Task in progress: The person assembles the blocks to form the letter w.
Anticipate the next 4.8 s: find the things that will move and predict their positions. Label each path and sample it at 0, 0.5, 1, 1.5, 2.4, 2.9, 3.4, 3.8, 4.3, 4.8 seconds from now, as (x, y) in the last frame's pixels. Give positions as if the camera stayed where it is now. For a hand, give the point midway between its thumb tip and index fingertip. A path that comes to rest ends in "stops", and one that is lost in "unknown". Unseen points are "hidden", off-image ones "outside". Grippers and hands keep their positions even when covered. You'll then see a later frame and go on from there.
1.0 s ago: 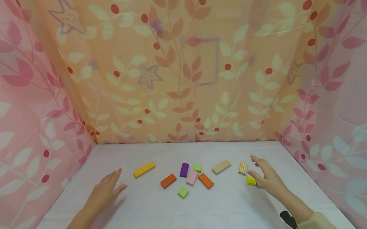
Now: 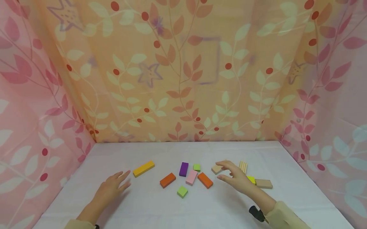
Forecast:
orange rectangular block: (167, 180) (167, 180) (167, 180) (167, 180) (168, 179) (168, 180) (167, 180) (166, 174) (167, 172) (166, 171)
left hand: (128, 179) (131, 180) (134, 180) (138, 178) (139, 175) (139, 175) (139, 174) (139, 174) (138, 176) (138, 186)
right hand: (216, 171) (203, 174) (190, 177) (180, 178) (170, 180) (170, 179) (168, 174) (165, 172) (166, 169) (166, 168)

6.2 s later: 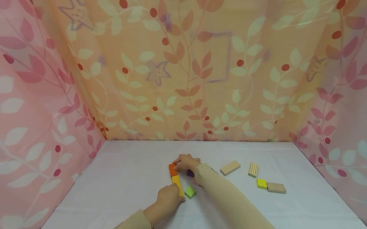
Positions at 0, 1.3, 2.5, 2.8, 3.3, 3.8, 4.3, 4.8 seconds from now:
green square block: (190, 192) (190, 192) (190, 192) (190, 192) (191, 194) (193, 202) stops
left hand: (180, 199) (179, 196) (174, 180) stops
right hand: (173, 167) (172, 167) (190, 188) (189, 194) (191, 197) (193, 205) stops

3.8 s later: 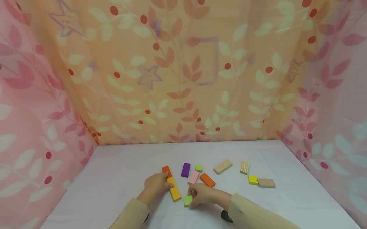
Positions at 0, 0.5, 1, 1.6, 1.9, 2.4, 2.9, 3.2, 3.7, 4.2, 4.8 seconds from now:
right hand: (188, 204) (187, 207) (187, 206) (186, 203) (186, 202) (186, 198) (195, 179) (196, 178) (195, 179) (194, 178) (191, 182)

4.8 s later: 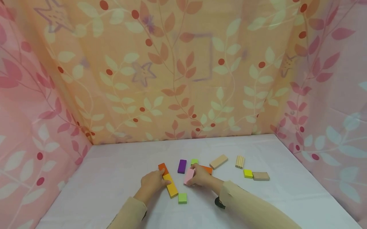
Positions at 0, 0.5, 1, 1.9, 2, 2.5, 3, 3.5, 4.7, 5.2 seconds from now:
pink rectangular block: (189, 177) (191, 183) (191, 185) stops
purple rectangular block: (182, 166) (182, 166) (182, 166) (182, 166) (182, 166) (182, 166) (182, 166) (182, 166) (192, 168) (192, 170)
right hand: (188, 178) (189, 183) (189, 186) (189, 185) (189, 184) (188, 171) (190, 164) (182, 166) (191, 169) (192, 171)

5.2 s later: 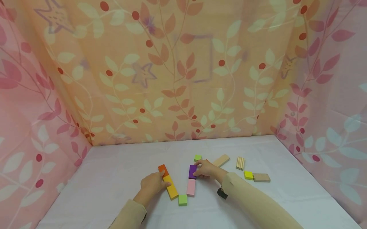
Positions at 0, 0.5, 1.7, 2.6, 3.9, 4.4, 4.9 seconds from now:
left hand: (166, 181) (165, 181) (165, 181) (193, 180) stops
right hand: (192, 173) (192, 173) (202, 168) (199, 159) (200, 163) stops

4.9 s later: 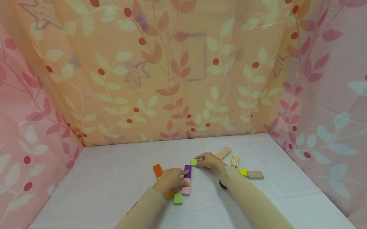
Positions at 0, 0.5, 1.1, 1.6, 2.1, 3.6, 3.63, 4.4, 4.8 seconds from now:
orange rectangular block: (214, 156) (214, 156) (212, 158) (212, 159) (212, 160) (205, 172) stops
right hand: (194, 163) (195, 162) (209, 158) (212, 160) (211, 161) (203, 171) stops

